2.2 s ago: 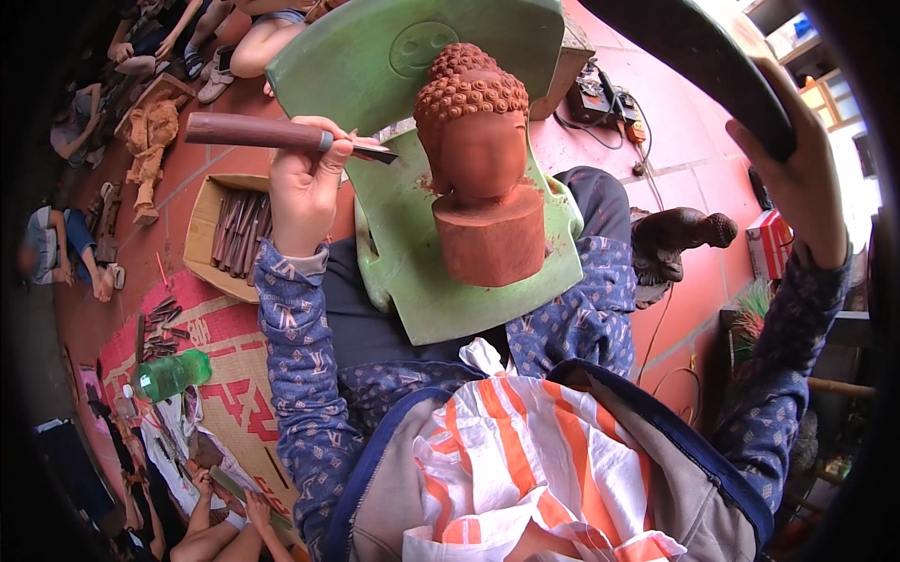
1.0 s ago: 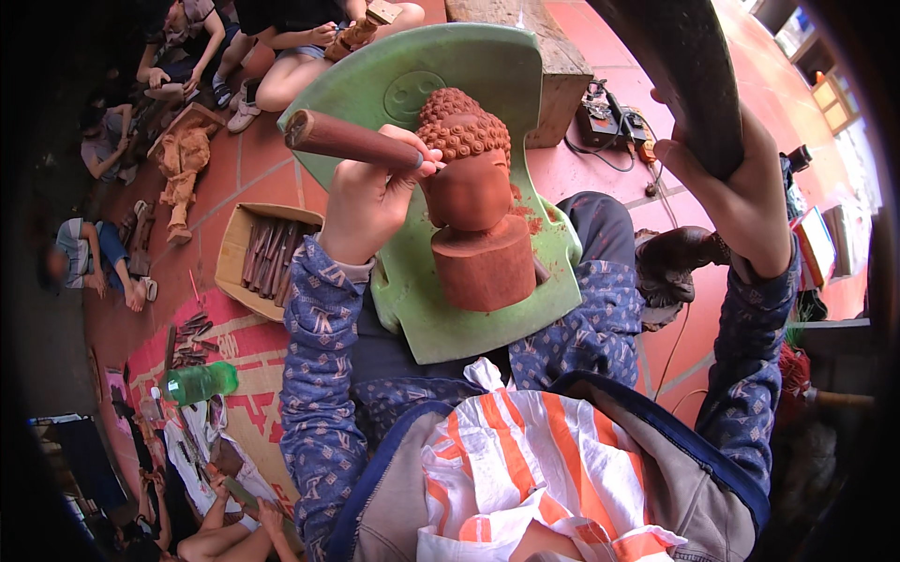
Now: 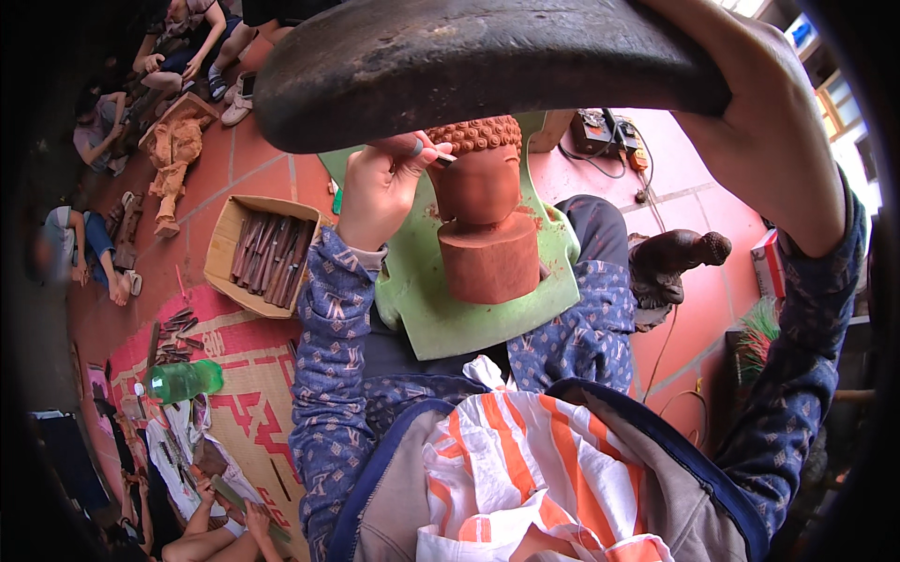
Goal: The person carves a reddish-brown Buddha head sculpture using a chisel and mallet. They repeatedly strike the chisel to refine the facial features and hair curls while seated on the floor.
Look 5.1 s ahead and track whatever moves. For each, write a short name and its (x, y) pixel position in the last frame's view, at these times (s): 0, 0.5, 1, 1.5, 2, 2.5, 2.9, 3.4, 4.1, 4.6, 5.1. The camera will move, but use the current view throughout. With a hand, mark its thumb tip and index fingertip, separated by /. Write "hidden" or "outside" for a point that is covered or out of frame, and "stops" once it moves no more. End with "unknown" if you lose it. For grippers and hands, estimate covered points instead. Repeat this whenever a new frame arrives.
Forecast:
dark flat wooden mallet: (499, 67) (427, 107) (294, 96) (296, 99) (279, 94) (659, 106) (607, 233) (579, 242) (554, 234) (538, 237) (555, 234)
wide chisel with reddish-brown handle and metal collar: (408, 146) (431, 166) (382, 150) (380, 159) (374, 143) (321, 158) (354, 159) (290, 182) (340, 201) (320, 221) (314, 237)
left hand: (432, 150)/(424, 148) (437, 159)/(430, 152) (441, 159)/(439, 157) (439, 162)/(436, 160) (434, 158)/(429, 154) (378, 150)/(371, 145) (416, 160)/(406, 154) (337, 197)/(328, 186) (382, 226)/(360, 218) (330, 223)/(349, 239) (316, 226)/(336, 236)
right hand: (666, 87)/outside (631, 92)/(572, 13) (543, 60)/(469, 13) (508, 54)/(445, 20) (483, 39)/(433, 13) (678, 177)/(675, 122) (590, 266)/(592, 240) (574, 263)/(580, 231) (561, 271)/(572, 228) (547, 275)/(564, 240) (549, 224)/(550, 177)

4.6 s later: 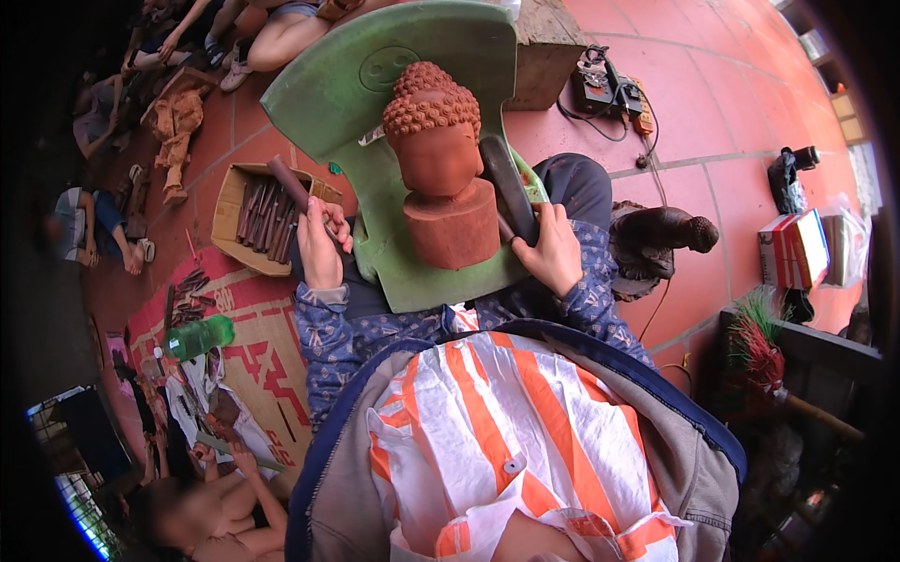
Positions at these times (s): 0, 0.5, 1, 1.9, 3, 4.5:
dark flat wooden mallet: (515, 201) (517, 207) (520, 228) stops
wide chisel with reddish-brown handle and metal collar: (301, 197) (294, 213) (296, 213) (290, 219) hidden (321, 346)
left hand: (310, 198)/(328, 210) (295, 205)/(315, 209) (296, 207)/(317, 210) (287, 210)/(308, 210) unknown
right hand: (520, 240)/(540, 206) (510, 198)/(510, 152) (508, 178)/(508, 146) (542, 196)/(545, 191) (542, 199)/(541, 201) (615, 144)/(624, 138)

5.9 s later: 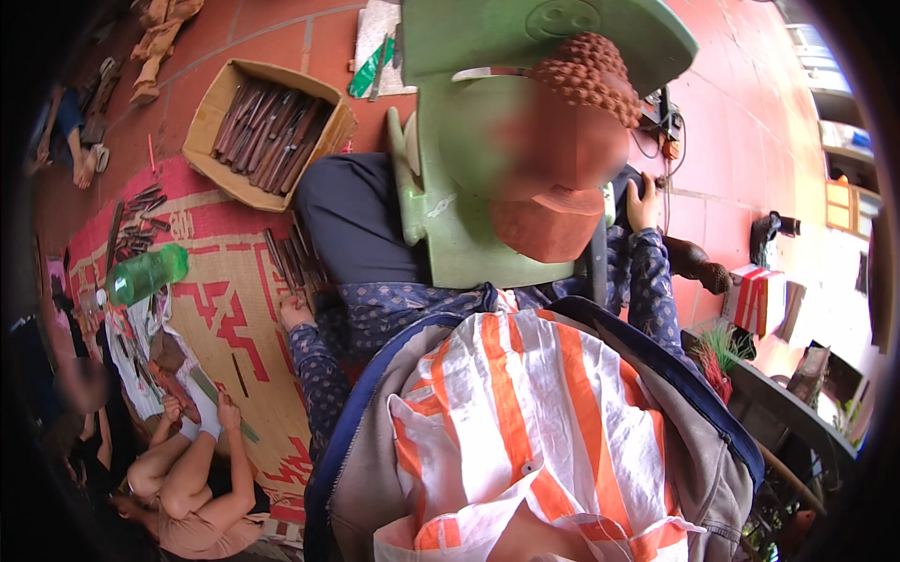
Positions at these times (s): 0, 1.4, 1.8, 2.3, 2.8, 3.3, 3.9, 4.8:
narrow chisel with dark brown handle: hidden (282, 274) (300, 298) (294, 299) (516, 134) (405, 217) (419, 200) (414, 95)
left hand: (299, 308)/(296, 303) (297, 314)/(294, 310) (317, 306)/(309, 305) (297, 308)/(296, 303) (482, 253)/(475, 244) (515, 267)/(498, 255) (512, 225)/(490, 217) (549, 111)/(525, 104)
right hand: (625, 173)/(639, 163) (568, 219)/(556, 196) (568, 208)/(558, 191) (556, 228)/(546, 213) (556, 265)/(543, 230) (537, 267)/(523, 267) (550, 252)/(542, 259) (540, 241)/(538, 238)

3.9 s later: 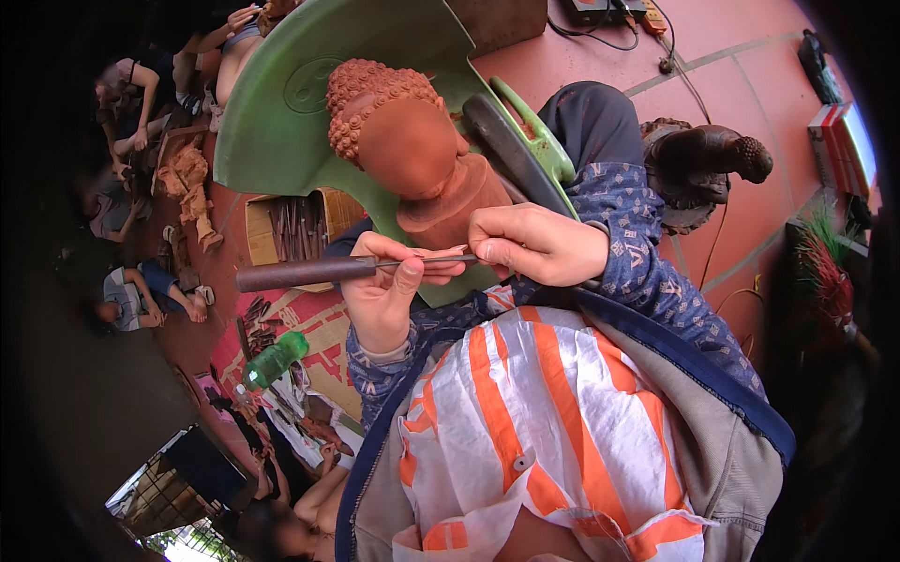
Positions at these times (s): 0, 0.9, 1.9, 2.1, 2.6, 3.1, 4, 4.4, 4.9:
narrow chisel with dark brown handle: (349, 268) (285, 215) (286, 208) (286, 203) (287, 199) (278, 193) (274, 184) (277, 192) (290, 195)
left hand: (412, 256)/(404, 253) (352, 160)/(338, 169) (365, 150)/(352, 157) (368, 149)/(351, 158) (371, 145)/(353, 154) (364, 143)/(348, 153) (361, 142)/(346, 150) (365, 144)/(350, 153) (373, 145)/(357, 156)
right hand: (481, 252)/(490, 257) (481, 240)/(487, 233) stops

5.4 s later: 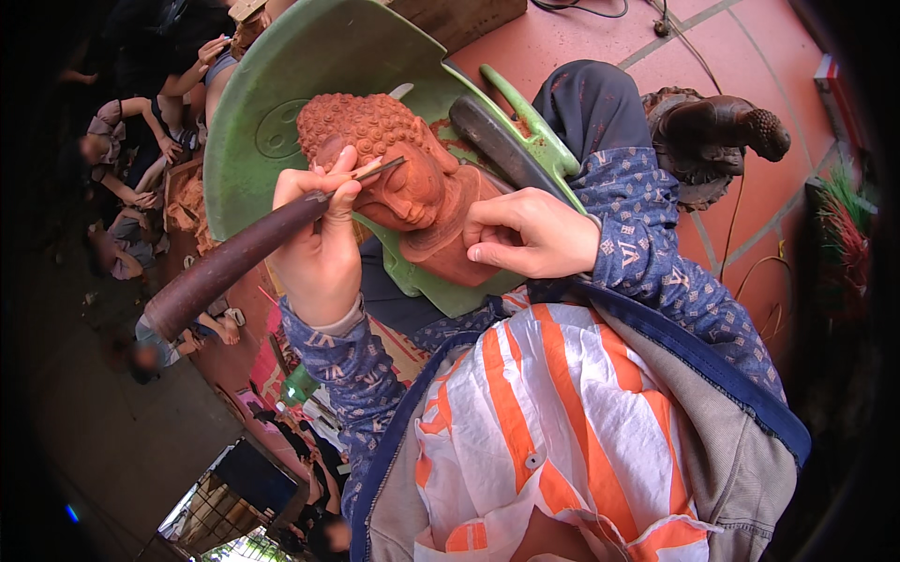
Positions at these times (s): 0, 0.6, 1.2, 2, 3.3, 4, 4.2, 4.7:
narrow chisel with dark brown handle: (281, 225) (254, 269) (287, 336) (290, 332) (544, 256) (396, 89) (384, 102) (349, 100)
left hand: (355, 177)/(348, 184) (268, 246)/(275, 240) (287, 316)/(294, 311) (295, 307)/(299, 303) (467, 292)/(470, 289) (491, 217)/(393, 189) stops
right hand: (480, 257)/(488, 246) (481, 247)/(488, 239) (459, 169)/(449, 141) (520, 160)/(517, 142) (504, 313)/(490, 290) (361, 138)/(393, 130) (361, 153)/(391, 141) (349, 144)/(365, 136)

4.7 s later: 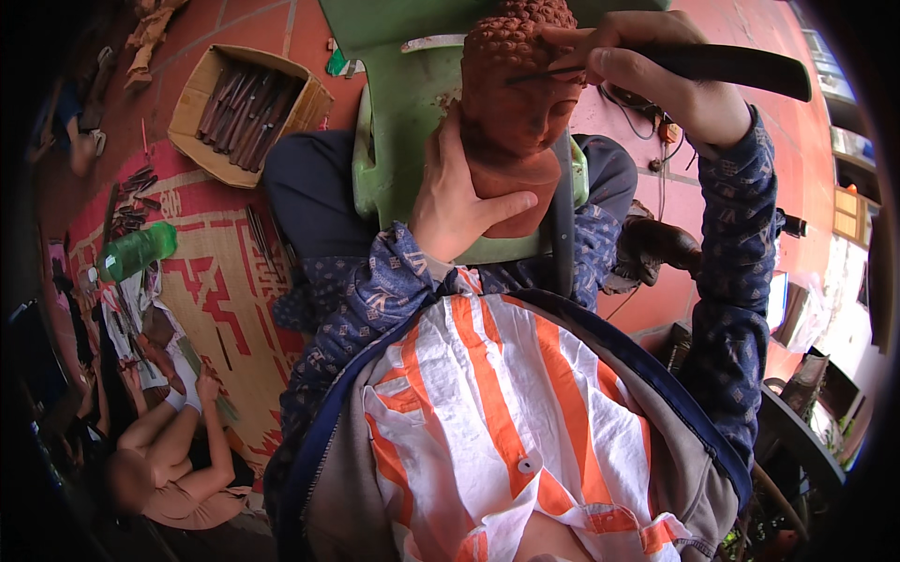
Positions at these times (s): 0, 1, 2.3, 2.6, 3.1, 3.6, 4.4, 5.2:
narrow chisel with dark brown handle: (661, 62) (652, 57) (643, 60) (652, 45) (734, 183) (709, 217) (558, 222) (272, 236)
left hand: (528, 202)/(453, 105) (527, 204)/(449, 106) (531, 203)/(453, 105) (529, 202)/(455, 103) (522, 187)/(444, 78) (502, 178)/(451, 82) (458, 247)/(454, 243) (292, 273)/(291, 270)
right hand: (605, 63)/(604, 70) (585, 50)/(592, 66) (566, 69)/(572, 78) (604, 33)/(603, 51) (741, 163)/(717, 146) (710, 192)/(691, 179) (561, 271)/(558, 235) (683, 142)/(660, 131)

